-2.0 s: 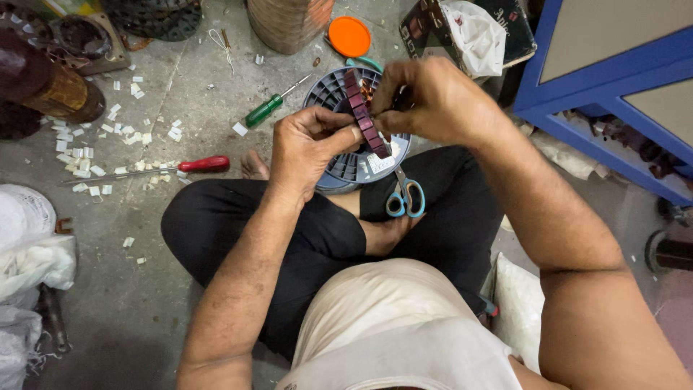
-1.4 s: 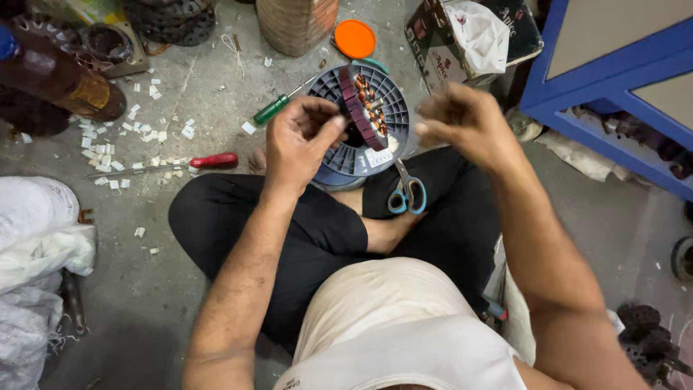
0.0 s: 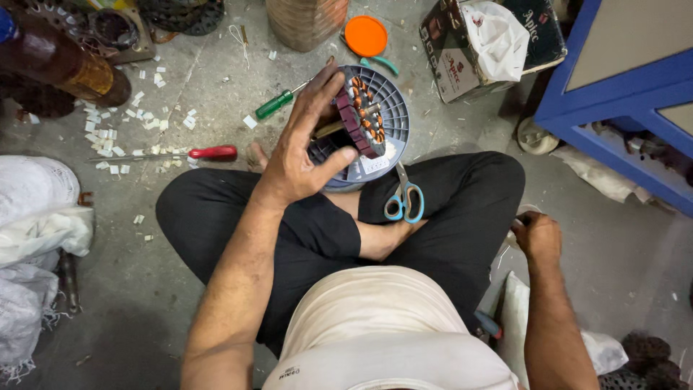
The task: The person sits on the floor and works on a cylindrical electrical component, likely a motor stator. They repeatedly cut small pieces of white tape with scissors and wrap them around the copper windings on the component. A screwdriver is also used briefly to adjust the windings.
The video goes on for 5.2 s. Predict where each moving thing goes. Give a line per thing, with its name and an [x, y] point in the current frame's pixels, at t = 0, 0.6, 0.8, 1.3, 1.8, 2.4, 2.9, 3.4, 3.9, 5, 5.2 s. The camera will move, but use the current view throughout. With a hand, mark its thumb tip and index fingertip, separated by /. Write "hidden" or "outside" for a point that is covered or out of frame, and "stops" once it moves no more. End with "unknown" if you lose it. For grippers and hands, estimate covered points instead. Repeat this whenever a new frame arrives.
small white insulation piece: hidden hidden hidden hidden hidden hidden [379, 120] hidden hidden [404, 205] [396, 201]
left hand: [358, 155]/[335, 81] [352, 138]/[341, 80] [354, 139]/[342, 82] [353, 139]/[342, 82] [353, 141]/[343, 83] [353, 139]/[343, 80] [354, 138]/[343, 80] [356, 138]/[346, 84] [345, 127]/[345, 83] [396, 208]/[400, 196] [392, 205]/[394, 194]
right hand: [513, 220]/[516, 215] [513, 218]/[518, 215] [516, 218]/[524, 216] [531, 219]/[532, 208] [526, 216]/[530, 214] [536, 188]/[536, 180] [373, 131]/[377, 121] [376, 124]/[387, 131] [366, 109]/[382, 125] [410, 215]/[416, 186] [405, 205]/[410, 194]

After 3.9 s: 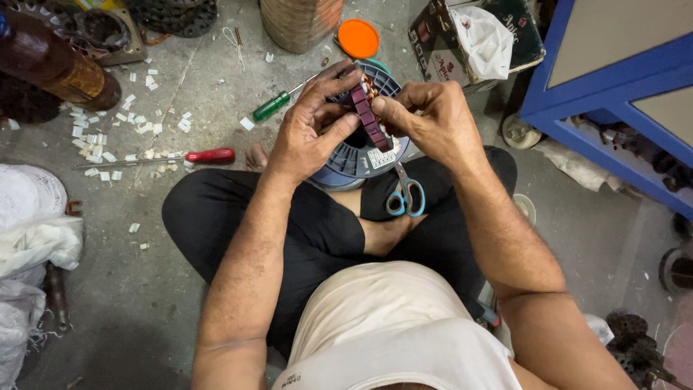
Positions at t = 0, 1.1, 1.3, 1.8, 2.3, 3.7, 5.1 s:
blue-handled scissors: [405, 191] [405, 191] [408, 184] [399, 167] [404, 202] [429, 204] [406, 201]
small white insulation piece: hidden [413, 197] [404, 194] [400, 185] [413, 172] [418, 165] [398, 191]
left hand: [355, 122]/[357, 78] [407, 199]/[409, 188] [401, 197]/[402, 187] [399, 189]/[400, 173] [412, 175]/[409, 160] [418, 168]/[418, 155] [391, 195]/[391, 186]
right hand: [377, 104]/[391, 119] [419, 206]/[423, 178] [409, 199]/[413, 188] [400, 185]/[402, 178] [406, 220]/[411, 186] [417, 235]/[428, 184] [409, 195]/[411, 186]

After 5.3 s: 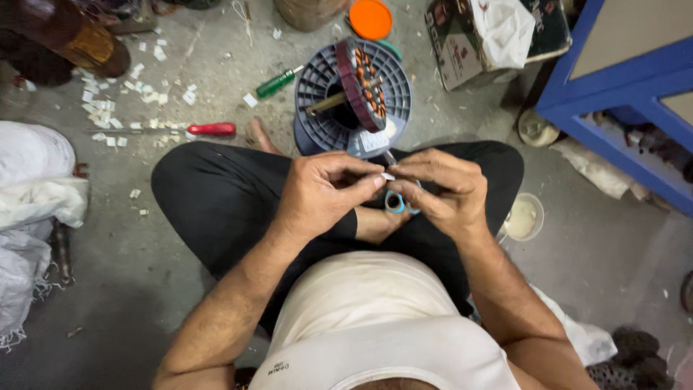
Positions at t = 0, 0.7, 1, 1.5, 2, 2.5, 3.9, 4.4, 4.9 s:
small white insulation piece: [388, 177] [391, 172] [387, 170] [377, 168] [381, 152] [374, 96] stops
left hand: [379, 180]/[378, 170] [388, 182]/[383, 167] [382, 179]/[382, 168] [371, 172]/[371, 165] [369, 158]/[370, 143] [348, 111]/[339, 41] [353, 100]/[350, 50] [354, 99]/[349, 51] [352, 107]/[343, 91]
right hand: [395, 183]/[396, 166] [398, 176]/[398, 159] [395, 178]/[399, 160] [386, 180]/[385, 163] [388, 166]/[384, 146] [381, 109]/[381, 88] [374, 112]/[379, 94] [376, 103]/[375, 88] [383, 103]/[378, 91]

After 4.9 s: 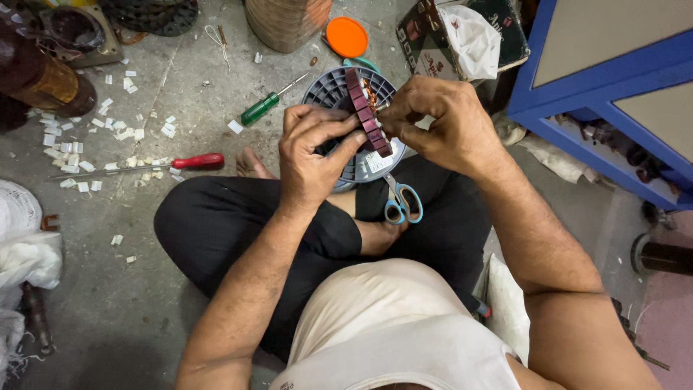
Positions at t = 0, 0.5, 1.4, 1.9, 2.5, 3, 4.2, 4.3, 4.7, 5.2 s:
purple motor stator with copper windings: [367, 112] [369, 112] [366, 112] [370, 111] [336, 109] [320, 105] [366, 115] stops
green-handled screwdriver: hidden hidden hidden hidden hidden hidden [431, 157] [428, 157] [448, 130] [438, 145]
left hand: [362, 135]/[353, 122] [362, 134]/[357, 122] [358, 131]/[347, 118] [375, 160]/[348, 71] [342, 162]/[321, 101] [309, 149]/[292, 84] [362, 144]/[362, 81] stops
right hand: [394, 130]/[390, 120] [390, 122]/[390, 114] [381, 127]/[377, 98] [462, 141]/[465, 133] [511, 251]/[503, 245] [485, 225]/[495, 229] [393, 144]/[421, 136] [392, 140]/[419, 135] [400, 133]/[434, 117] [396, 138]/[418, 133]

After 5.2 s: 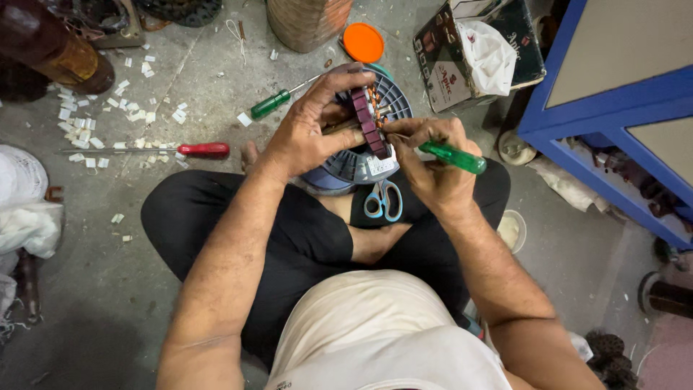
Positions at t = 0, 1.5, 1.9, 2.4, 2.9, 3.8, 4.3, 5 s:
green-handled screwdriver: [441, 153] [408, 57] [410, 73] [440, 73] [426, 102] [410, 135] stops
left hand: [364, 141]/[367, 81] [388, 160]/[366, 128] [388, 160]/[360, 136] [389, 157]/[365, 127] [379, 160]/[352, 123] [329, 134]/[327, 119] [332, 143]/[330, 131] [431, 236]/[434, 222]
right hand: [397, 141]/[419, 137] [383, 108]/[392, 57] [383, 115]/[400, 70] [406, 107]/[427, 74] [394, 148]/[393, 135] [478, 220]/[479, 214] [490, 227]/[494, 216] [511, 219]/[513, 217]

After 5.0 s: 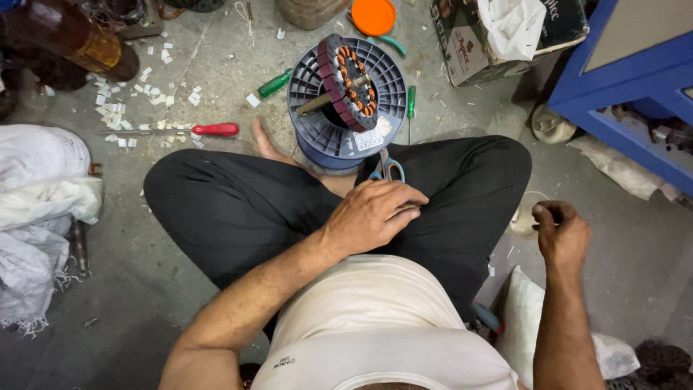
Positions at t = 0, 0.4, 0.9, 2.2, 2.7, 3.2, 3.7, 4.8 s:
blue-handled scissors: [387, 168] [387, 168] hidden [416, 207] [427, 193] [405, 187] [385, 170] [385, 170]
small white insulation piece: hidden [424, 193] [395, 176] [413, 146] [405, 156] [372, 169] [367, 163] [379, 184]
left hand: [418, 216]/[422, 201] [423, 203]/[425, 182] [389, 178]/[394, 165] [410, 149]/[411, 138] [403, 160]/[403, 149] [368, 173]/[368, 158] [361, 165]/[359, 149] [372, 188]/[371, 176]
right hand: [538, 204]/[541, 203] [439, 200]/[449, 162] [381, 171]/[386, 160] [402, 252]/[416, 195] [408, 227]/[424, 181] [399, 186]/[407, 167] [402, 157]/[401, 144] [388, 187]/[392, 173]

